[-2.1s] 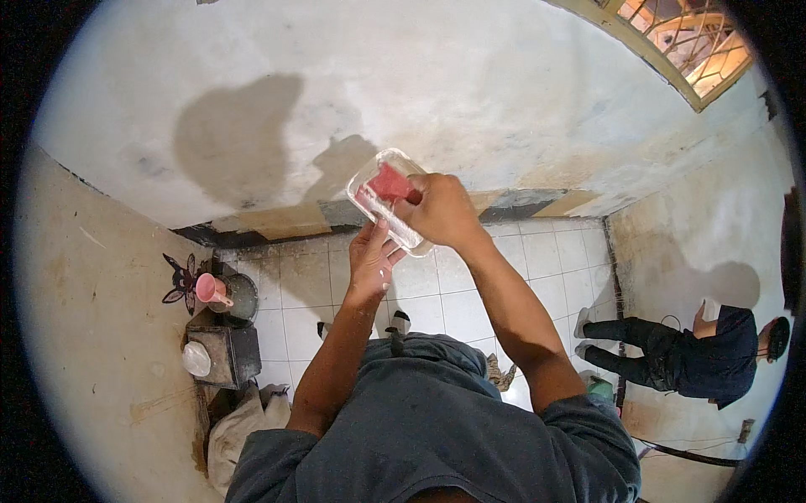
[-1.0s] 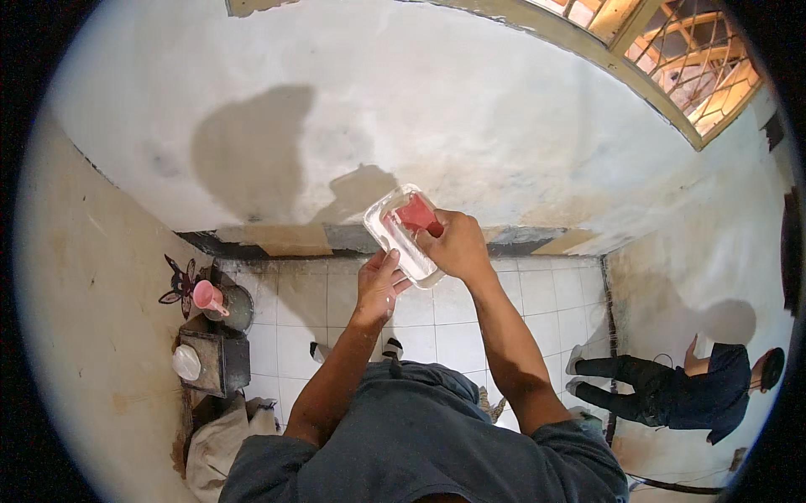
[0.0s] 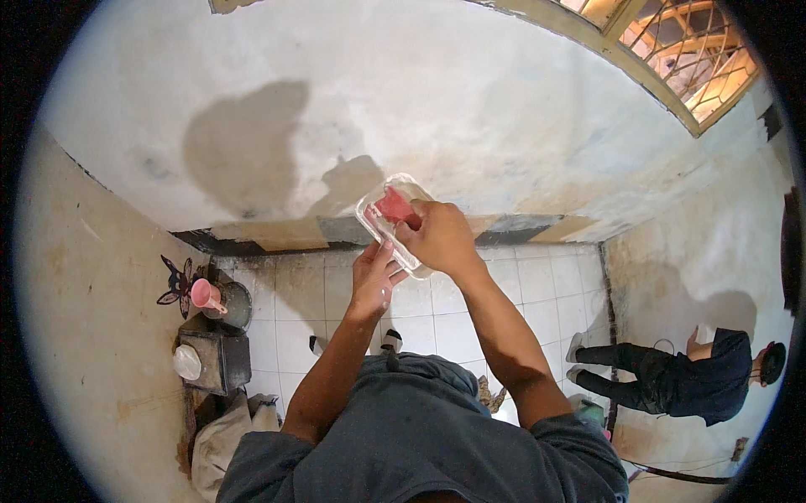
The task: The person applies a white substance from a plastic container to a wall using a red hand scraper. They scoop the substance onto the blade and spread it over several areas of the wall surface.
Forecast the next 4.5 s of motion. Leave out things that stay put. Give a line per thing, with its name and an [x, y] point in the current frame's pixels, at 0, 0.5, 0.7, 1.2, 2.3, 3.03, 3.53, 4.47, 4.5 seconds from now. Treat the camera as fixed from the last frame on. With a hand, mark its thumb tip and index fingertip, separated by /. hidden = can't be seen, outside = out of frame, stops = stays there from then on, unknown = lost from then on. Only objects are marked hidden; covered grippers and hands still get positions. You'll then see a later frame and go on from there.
red hand scraper: [394, 216] [396, 210] [398, 208] [399, 207] [422, 202] [410, 213] [433, 206] [419, 218] [420, 217]
left hand: [388, 243]/[393, 234] [386, 242]/[392, 235] [383, 242]/[390, 235] [385, 243]/[391, 234] [386, 244]/[390, 236] [388, 246]/[393, 238] [389, 248]/[393, 241] [356, 241]/[385, 221] [355, 240]/[384, 221]
right hand: [404, 226]/[417, 224] [405, 218]/[417, 216] [407, 216]/[419, 214] [408, 215]/[420, 217] [425, 204]/[431, 200] [413, 213]/[427, 214] [429, 207]/[438, 208] [430, 223]/[430, 221] [429, 223]/[429, 221]

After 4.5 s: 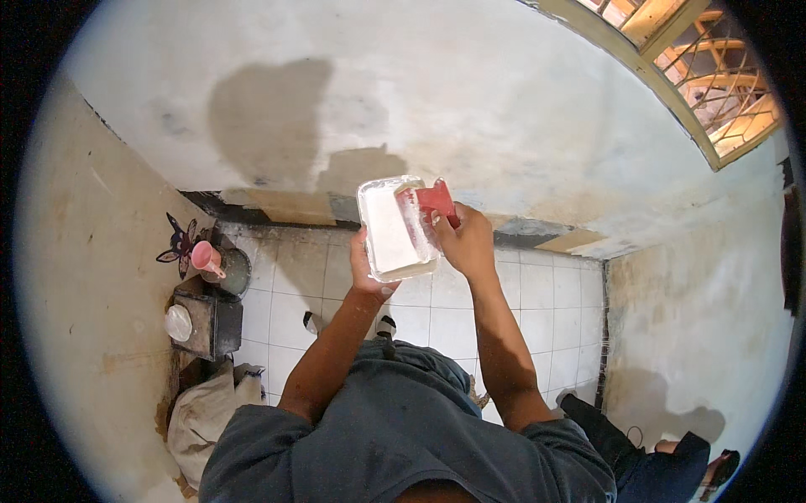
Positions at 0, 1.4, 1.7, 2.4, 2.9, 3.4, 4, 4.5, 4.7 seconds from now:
red hand scraper: [427, 211] [389, 209] [396, 207] [411, 202] [404, 204] [412, 202] [392, 204] [414, 202] [430, 200]
right hand: [435, 218]/[436, 216] [395, 214]/[404, 220] [398, 212]/[409, 217] [419, 204]/[425, 210] [410, 205]/[416, 209] [416, 204]/[422, 208] [394, 208]/[407, 214] [422, 204]/[426, 207] [436, 200]/[439, 204]

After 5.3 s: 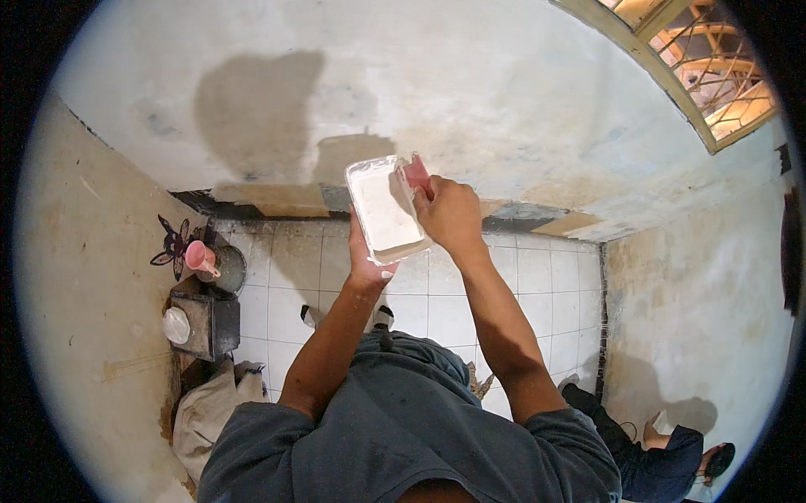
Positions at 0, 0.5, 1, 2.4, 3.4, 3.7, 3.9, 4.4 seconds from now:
red hand scraper: [416, 190] [419, 185] [415, 186] [427, 183] [430, 196] [415, 199] [402, 200] [399, 195]
right hand: [421, 190]/[434, 196] [418, 188]/[430, 196] [422, 186]/[433, 193] [429, 186]/[442, 194] [438, 197]/[437, 201] [421, 200]/[421, 204] [407, 203]/[407, 204] [403, 196]/[402, 199]

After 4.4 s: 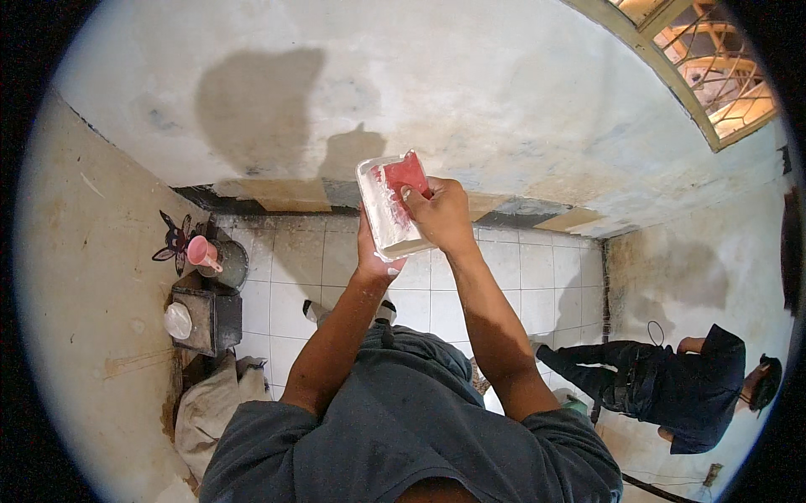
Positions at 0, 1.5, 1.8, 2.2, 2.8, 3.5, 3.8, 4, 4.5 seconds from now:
white rectangular plastic container: [397, 206] [380, 203] [381, 204] [379, 202] [381, 202] [378, 202] [380, 203] [384, 203] [387, 205]
red hand scraper: [403, 189] [416, 180] [419, 181] [415, 181] [419, 186] [406, 197] [397, 187] [390, 191] [422, 180]
left hand: [364, 201]/[392, 184] [349, 203]/[373, 188] [348, 203]/[374, 187] [349, 204]/[374, 188] [344, 201]/[370, 184] [348, 198]/[376, 182] [355, 200]/[377, 183] [360, 202]/[380, 186] [358, 206]/[379, 188]
right hand: [407, 190]/[407, 193] [420, 183]/[429, 184] [423, 184]/[426, 187] [419, 184]/[426, 185] [425, 188]/[424, 191] [409, 200]/[409, 202] [399, 192]/[400, 195] [394, 194]/[400, 193] [427, 183]/[432, 183]

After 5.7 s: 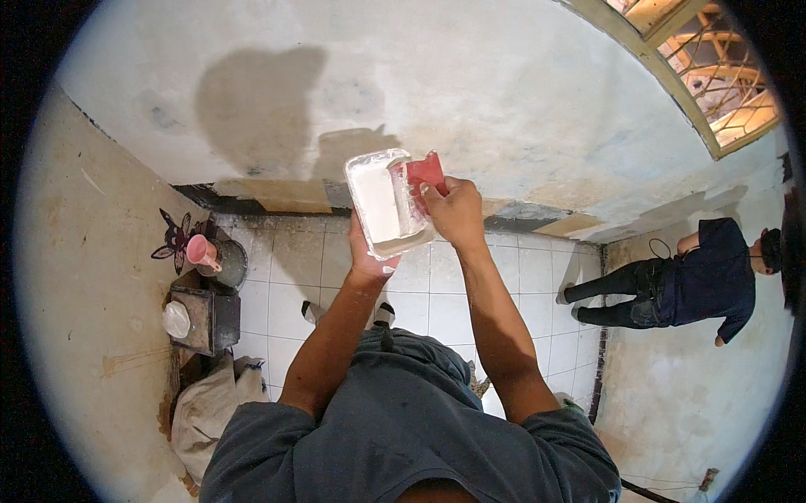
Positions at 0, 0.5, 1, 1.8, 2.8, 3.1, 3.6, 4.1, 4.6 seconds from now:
white rectangular plastic container: [389, 204] [389, 204] [388, 207] [385, 205] [302, 199] [296, 207] [295, 201] [287, 204] [290, 207]
red hand scraper: [419, 186] [391, 188] [400, 188] [441, 203] [479, 89] [440, 154] [452, 141] [382, 140] [376, 129]
left hand: [357, 202]/[385, 185] [364, 202]/[383, 186] [366, 206]/[383, 187] [359, 208]/[383, 192] [279, 208]/[297, 191] [271, 212]/[290, 198] [271, 203]/[291, 191] [261, 207]/[281, 195] [264, 209]/[284, 197]
right hand: [427, 186]/[429, 192] [398, 194]/[401, 195] [403, 193]/[415, 199] [450, 204]/[450, 198] [472, 98]/[472, 94] [436, 157]/[438, 152] [434, 138]/[438, 133] [368, 151]/[375, 151] [381, 144]/[388, 147]

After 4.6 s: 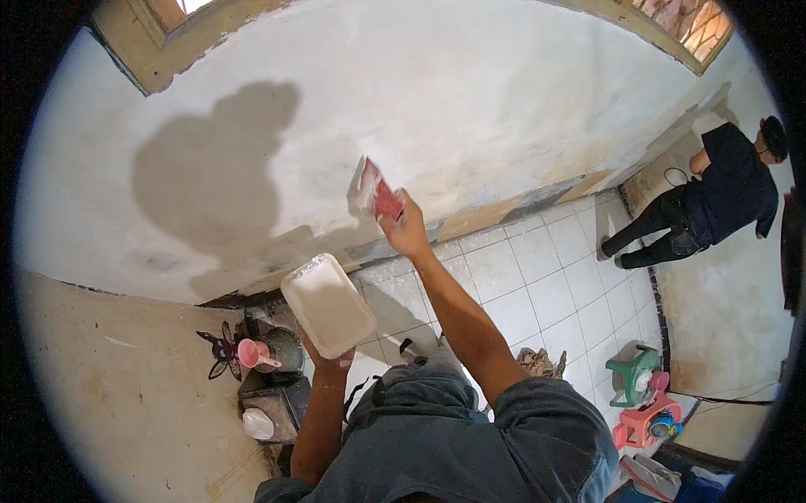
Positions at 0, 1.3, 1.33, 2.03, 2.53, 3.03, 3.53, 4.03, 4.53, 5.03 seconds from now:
white rectangular plastic container: [329, 306] [331, 306] [329, 306] [375, 282] [421, 269] [441, 255] [451, 237] [451, 239] [434, 239] [424, 234]
red hand scraper: [379, 194] [458, 176] [471, 171] [473, 115] [476, 109] [482, 166] [457, 226] [454, 230] [468, 222] [498, 174]
left hand: [305, 319]/[319, 297] [312, 319]/[324, 296] [312, 319]/[324, 296] [349, 297]/[363, 274] [400, 287]/[406, 260] [393, 277]/[422, 240] [401, 250]/[439, 218] [410, 245]/[440, 218] [392, 248]/[420, 219] [382, 252]/[405, 220]
right hand: [391, 207]/[399, 208] [452, 190]/[455, 192] [467, 181]/[469, 184] [455, 122]/[461, 123] [477, 137]/[476, 130] [490, 182]/[486, 171] [468, 203]/[470, 208] [461, 212]/[458, 216] [480, 213]/[473, 210] [504, 182]/[504, 182]

